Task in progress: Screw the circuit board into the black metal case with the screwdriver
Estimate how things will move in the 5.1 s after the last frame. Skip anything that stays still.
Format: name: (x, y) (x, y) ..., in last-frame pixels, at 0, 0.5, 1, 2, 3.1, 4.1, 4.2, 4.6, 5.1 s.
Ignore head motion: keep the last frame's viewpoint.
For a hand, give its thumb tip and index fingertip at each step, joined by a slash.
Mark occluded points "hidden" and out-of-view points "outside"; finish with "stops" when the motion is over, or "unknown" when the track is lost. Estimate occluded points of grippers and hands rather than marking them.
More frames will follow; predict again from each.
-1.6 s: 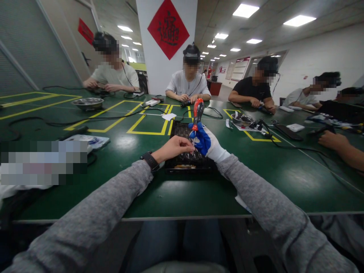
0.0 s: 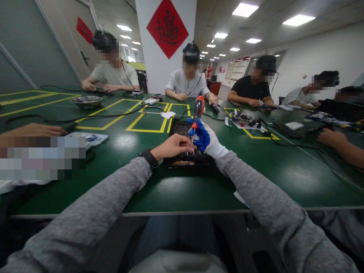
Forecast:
red and black screwdriver: (195, 124) (196, 123) (208, 119) (210, 123) (212, 126) (212, 122) (212, 122) (211, 121) (208, 120)
right hand: (198, 120)/(189, 121) (199, 120)/(191, 119) (206, 118)/(204, 120) (204, 122)/(204, 124) (211, 120)/(208, 123) (210, 117)/(206, 118) (210, 117)/(206, 118) (208, 117)/(204, 117) (201, 118)/(201, 117)

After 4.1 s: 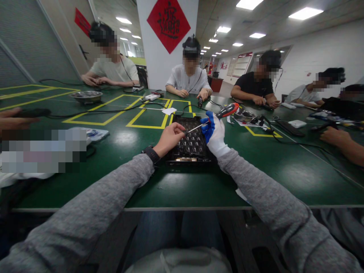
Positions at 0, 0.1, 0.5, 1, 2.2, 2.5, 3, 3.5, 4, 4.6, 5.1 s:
red and black screwdriver: (214, 118) (214, 118) (213, 117) (211, 115) (212, 123) (209, 123) (209, 124) (208, 124) (208, 124) (208, 124) (211, 122)
left hand: (184, 135)/(185, 131) (184, 135)/(185, 131) (183, 135)/(185, 131) (184, 136)/(185, 132) (169, 130)/(168, 122) (189, 130)/(187, 140) (192, 134)/(188, 149) stops
right hand: (212, 113)/(208, 114) (212, 113)/(208, 114) (211, 113)/(207, 113) (204, 113)/(203, 113) (220, 111)/(203, 120) (214, 112)/(200, 123) (213, 111)/(200, 125) (212, 111)/(200, 125) (208, 113)/(200, 126) (208, 113)/(199, 127) (216, 110)/(202, 123)

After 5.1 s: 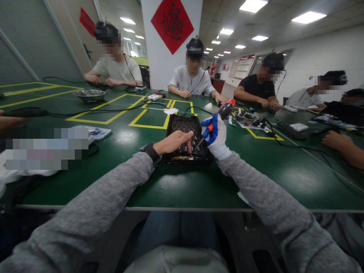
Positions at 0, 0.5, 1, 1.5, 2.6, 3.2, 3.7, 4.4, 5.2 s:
red and black screwdriver: (214, 124) (199, 117) (197, 120) stops
left hand: (194, 134)/(191, 152) (195, 146)/(195, 147) stops
right hand: (219, 112)/(205, 124) (201, 116)/(195, 116) (202, 117)/(191, 121) (200, 118)/(194, 121) (201, 117)/(193, 120) (201, 117)/(192, 121) (201, 118)/(192, 120) (200, 118)/(197, 121) (200, 118)/(194, 121)

